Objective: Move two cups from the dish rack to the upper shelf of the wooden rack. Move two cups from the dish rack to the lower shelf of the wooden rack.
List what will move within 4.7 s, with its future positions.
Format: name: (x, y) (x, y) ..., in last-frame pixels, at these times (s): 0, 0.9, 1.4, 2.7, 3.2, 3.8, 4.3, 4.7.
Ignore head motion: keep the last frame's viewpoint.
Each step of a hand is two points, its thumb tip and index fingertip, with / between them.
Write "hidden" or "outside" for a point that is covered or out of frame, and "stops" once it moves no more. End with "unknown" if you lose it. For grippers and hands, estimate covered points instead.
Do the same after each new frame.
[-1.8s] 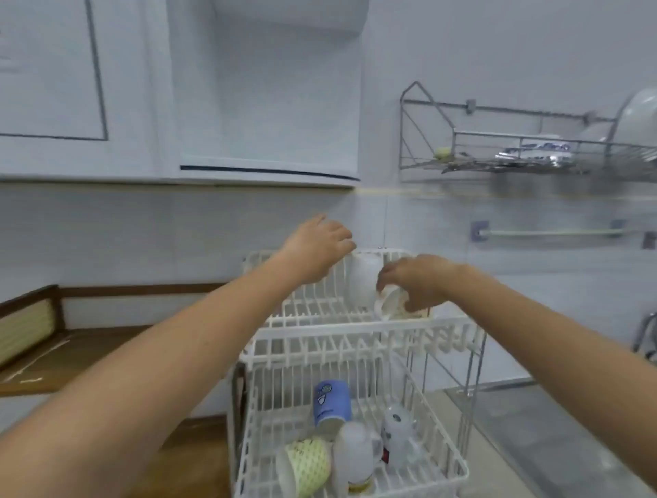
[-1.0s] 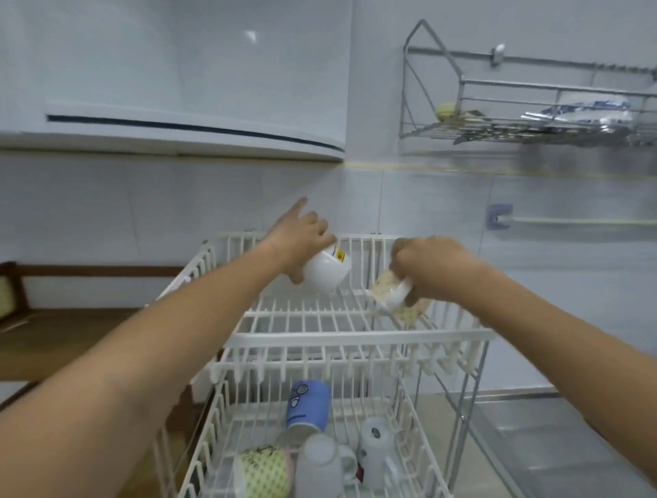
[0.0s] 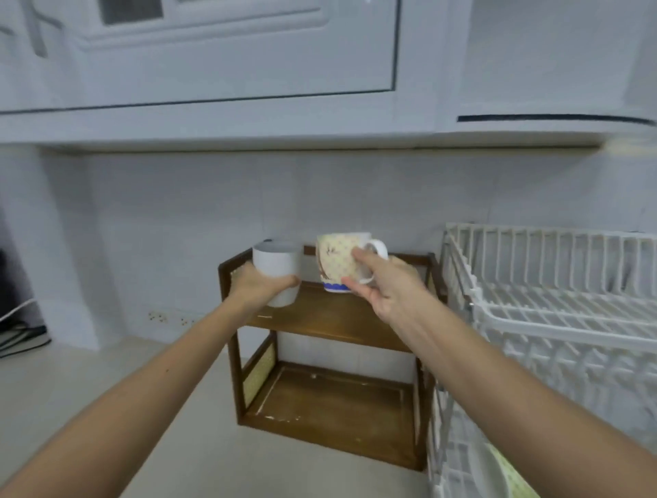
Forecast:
cream Eiffel Tower mug: (344, 262) (334, 288) stops
green patterned mug: (505, 474) hidden hidden (502, 457) outside (294, 429) (288, 395) (290, 390)
white Jotun mug: (586, 480) (586, 480) (586, 480) (565, 497) (618, 467) outside (341, 403) (336, 392)
left hand: (300, 278)/(277, 267) (303, 284)/(273, 272) (297, 290)/(258, 262) (534, 490)/(488, 424) outside/(525, 459) (312, 437)/(293, 393) (300, 399)/(283, 369) (302, 396)/(284, 369)
right hand: (347, 252)/(357, 253) (338, 288)/(345, 298) (338, 296)/(352, 301) (593, 489)/(559, 442) (633, 495)/(611, 448) outside/(388, 465) (314, 406)/(354, 380) (310, 400)/(345, 379)

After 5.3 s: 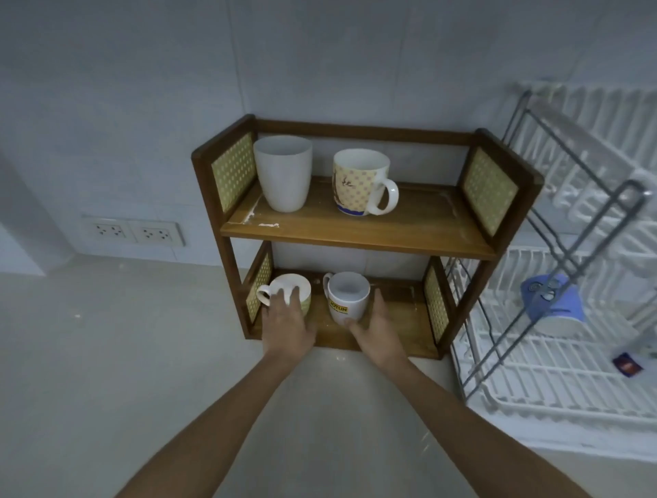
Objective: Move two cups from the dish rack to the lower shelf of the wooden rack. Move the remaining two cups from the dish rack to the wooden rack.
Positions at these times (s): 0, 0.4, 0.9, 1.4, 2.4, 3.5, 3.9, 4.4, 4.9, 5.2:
blue cartoon mug: (553, 304) (553, 304) (553, 304) (558, 305) outside (361, 317) (372, 314) (405, 305) (409, 307) (406, 302)
slim white mug with red and blue logo: (637, 355) (637, 355) (636, 350) (611, 355) outside (439, 188) (441, 186) stops
left hand: (314, 324)/(298, 290) (437, 395)/(454, 383) (589, 375)/(592, 347) (576, 306)/(535, 284) outside/(629, 388) (382, 323)/(347, 285) (391, 325)/(363, 283) (428, 321)/(395, 277) (430, 322)/(391, 285) (422, 321)/(387, 282)
right hand: (346, 322)/(375, 289) (488, 384)/(487, 373) outside (656, 372)/(639, 333) outside (411, 178)/(455, 167) (416, 181)/(453, 165) (401, 390)/(410, 365) (388, 409)/(407, 369) (388, 410)/(407, 370)

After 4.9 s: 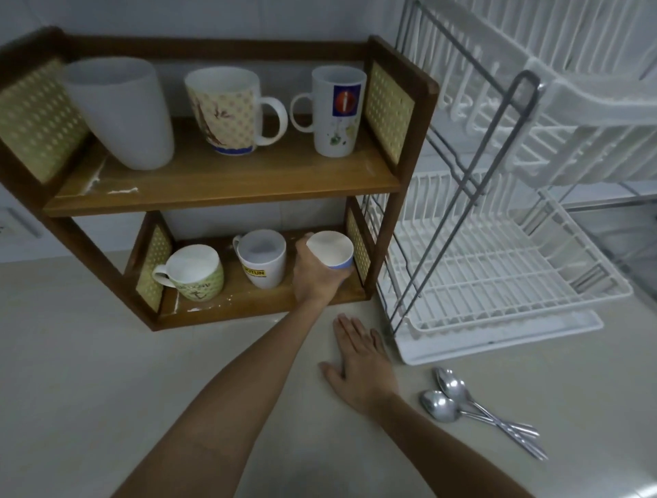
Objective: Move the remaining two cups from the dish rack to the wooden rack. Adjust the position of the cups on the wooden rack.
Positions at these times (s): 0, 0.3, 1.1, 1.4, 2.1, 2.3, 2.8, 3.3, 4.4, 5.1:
large white Jotun mug: (123, 113) (123, 113) (140, 125) (141, 132) (122, 133) (126, 135) (133, 129) (128, 129) (127, 131) (116, 112)
cream Eiffel Tower mug: (226, 111) (226, 111) (226, 114) (235, 120) (230, 123) (228, 122) (219, 121) (227, 124) (223, 119) (229, 121)
blue cartoon mug: (331, 256) (326, 251) (316, 254) stops
left hand: (352, 266)/(309, 236) (345, 266)/(305, 233) (155, 97)/(153, 43) (153, 111)/(161, 63) (134, 116)/(132, 42) (137, 105)/(123, 55) (118, 109)/(114, 47) (120, 113)/(129, 50) (154, 105)/(146, 36) (256, 111)/(232, 61)
right hand: (324, 361)/(338, 316) (324, 362)/(338, 317) (195, 85)/(178, 48) (210, 122)/(186, 60) (209, 129)/(181, 67) (193, 125)/(178, 70) (197, 130)/(168, 73) (160, 94)/(227, 79) (202, 55)/(230, 44) (299, 104)/(302, 61)

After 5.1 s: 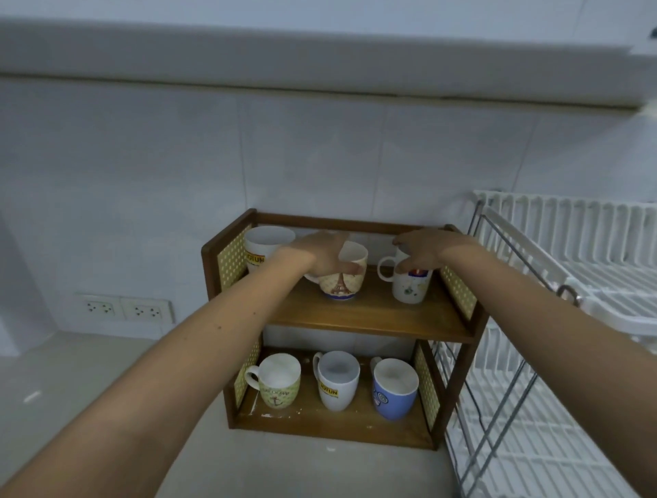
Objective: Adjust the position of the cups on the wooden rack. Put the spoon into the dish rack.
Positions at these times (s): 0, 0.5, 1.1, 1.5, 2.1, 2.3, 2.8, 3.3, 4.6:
metal spoon: hidden hidden hidden hidden hidden hidden hidden outside (545, 445)
metal spoon: hidden hidden hidden hidden outside outside outside outside (548, 418)
left hand: (364, 269)/(351, 235) (304, 395)/(318, 372) (292, 387)/(290, 349) (317, 382)/(310, 334) (348, 387)/(329, 345) (347, 388)/(331, 346) (360, 466)/(353, 418) outside (544, 438)/(547, 441)
right hand: (393, 267)/(397, 238) (345, 381)/(345, 375) (329, 390)/(325, 348) (350, 387)/(349, 356) (393, 393)/(373, 364) (390, 397)/(378, 356) (398, 469)/(391, 429) outside (547, 425)/(552, 421)

